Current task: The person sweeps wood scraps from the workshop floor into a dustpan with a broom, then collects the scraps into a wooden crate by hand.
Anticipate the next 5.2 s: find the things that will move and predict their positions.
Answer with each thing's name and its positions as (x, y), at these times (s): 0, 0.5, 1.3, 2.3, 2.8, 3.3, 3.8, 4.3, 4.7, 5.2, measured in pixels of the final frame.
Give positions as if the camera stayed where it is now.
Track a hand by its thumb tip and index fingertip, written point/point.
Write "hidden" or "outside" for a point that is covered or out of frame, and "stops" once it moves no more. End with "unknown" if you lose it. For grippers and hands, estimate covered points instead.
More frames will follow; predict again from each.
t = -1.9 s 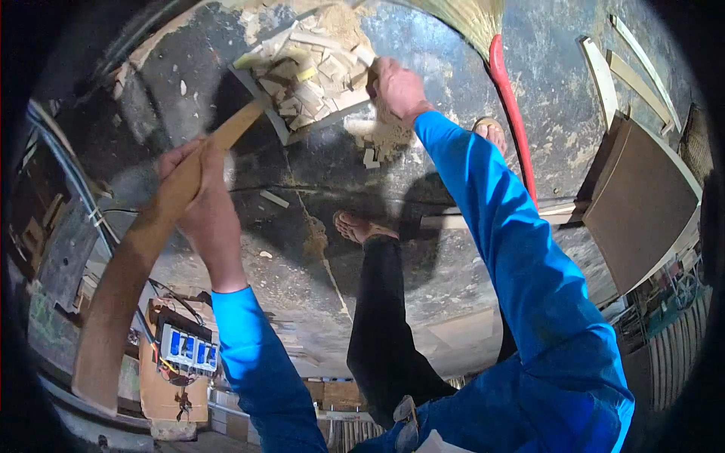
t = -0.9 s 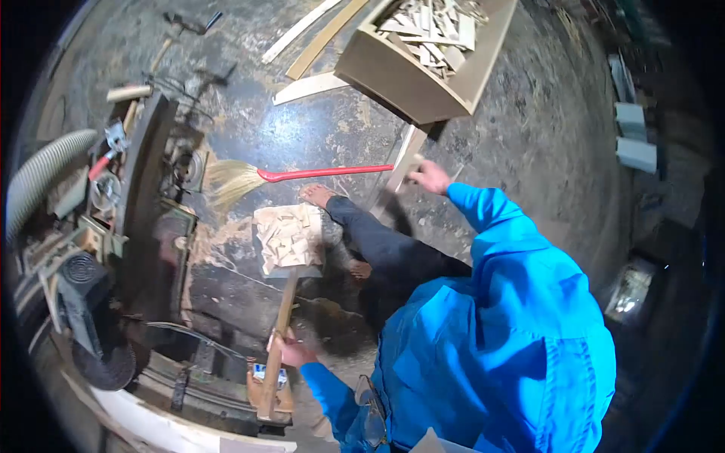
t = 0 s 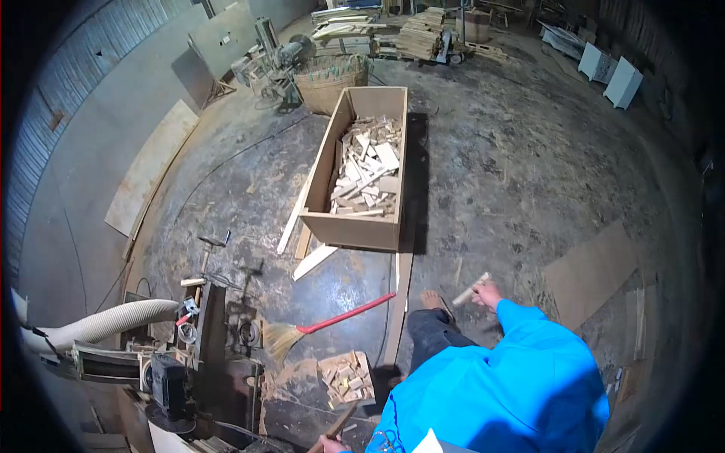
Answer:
metal dustpan with long wooden handle: (349, 387) (350, 321) (363, 131) (355, 122) (342, 212) (432, 415) (455, 439) (350, 437) (286, 417) (251, 410)
short pale wood scrap: (471, 290) (394, 176) hidden hidden hidden hidden hidden hidden hidden hidden
left hand: (320, 433)/(328, 432) (313, 375)/(319, 378) (358, 139)/(358, 129) (373, 154)/(373, 151) (347, 236)/(338, 234) (435, 442)/(446, 439) outside (353, 452)/outside (300, 442)/(298, 446) (255, 427)/(256, 430)
right hand: (472, 286)/(472, 289) (401, 173)/(407, 174) (498, 247)/(503, 253) (487, 240)/(490, 247) (470, 227)/(476, 231) (455, 255)/(448, 257) (398, 297)/(396, 296) (320, 302)/(326, 301) (276, 294)/(281, 294) (303, 304)/(308, 295)

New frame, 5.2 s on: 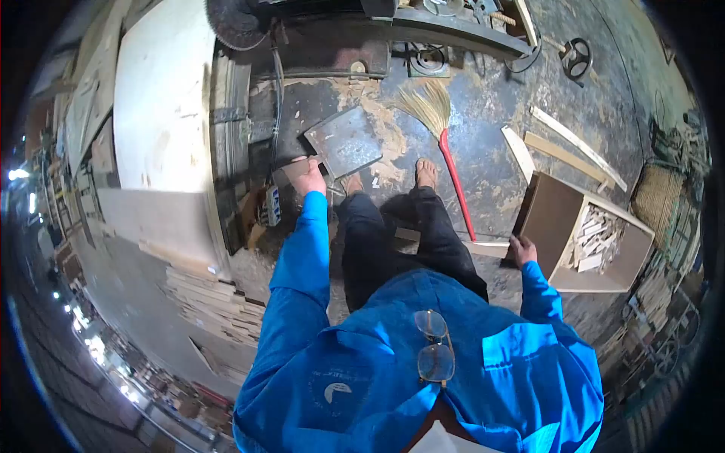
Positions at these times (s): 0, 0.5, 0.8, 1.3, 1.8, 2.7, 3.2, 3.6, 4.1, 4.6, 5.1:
metal dustpan with long wooden handle: (340, 143) (331, 117) (340, 106) (347, 97) (353, 104) (353, 104) (364, 110) (364, 111) (363, 108) (364, 107) (366, 118)
straw broom with red handle: (445, 149) (445, 149) (445, 149) (445, 149) (444, 138) (401, 137) (457, 176) (417, 146) (420, 170) (372, 151) (391, 188)
left hand: (313, 159)/(308, 157) (304, 116)/(297, 127) (310, 99)/(299, 104) (308, 93)/(304, 92) (310, 108)/(307, 104) (322, 112)/(319, 109) (328, 117)/(324, 114) (332, 112)/(327, 110) (332, 103)/(327, 101) (339, 106)/(334, 104) (340, 117)/(336, 112)
right hand: (510, 237)/(516, 234) (462, 256)/(465, 253) (467, 251)/(468, 250) (455, 155)/(466, 150) (439, 134)/(446, 131) (399, 136)/(406, 123) (453, 182)/(463, 168) (412, 164)/(418, 161) (423, 197)/(429, 191) (381, 176)/(384, 170) (394, 198)/(393, 198)

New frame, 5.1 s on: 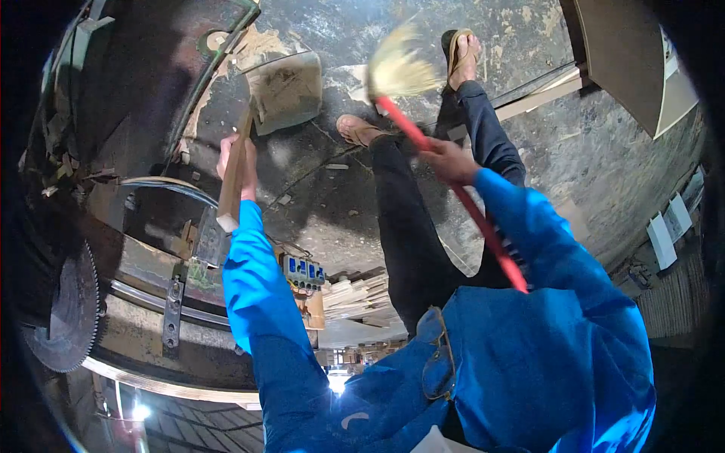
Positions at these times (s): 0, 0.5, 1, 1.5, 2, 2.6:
metal dustpan with long wooden handle: (280, 94) (286, 101) (283, 104) (284, 111) (263, 124) (272, 122)
straw broom with red handle: (406, 125) (459, 100) (361, 138) (445, 112) (328, 157) (407, 28)
left hand: (248, 138)/(239, 137) (249, 145)/(242, 147) (257, 147)/(246, 142) (255, 156)/(246, 155) (251, 170)/(244, 170) (253, 194)/(250, 195)
right hand: (423, 155)/(420, 148) (477, 154)/(484, 135) (380, 164)/(373, 162) (474, 161)/(474, 143) (365, 182)/(363, 178) (455, 84)/(446, 51)

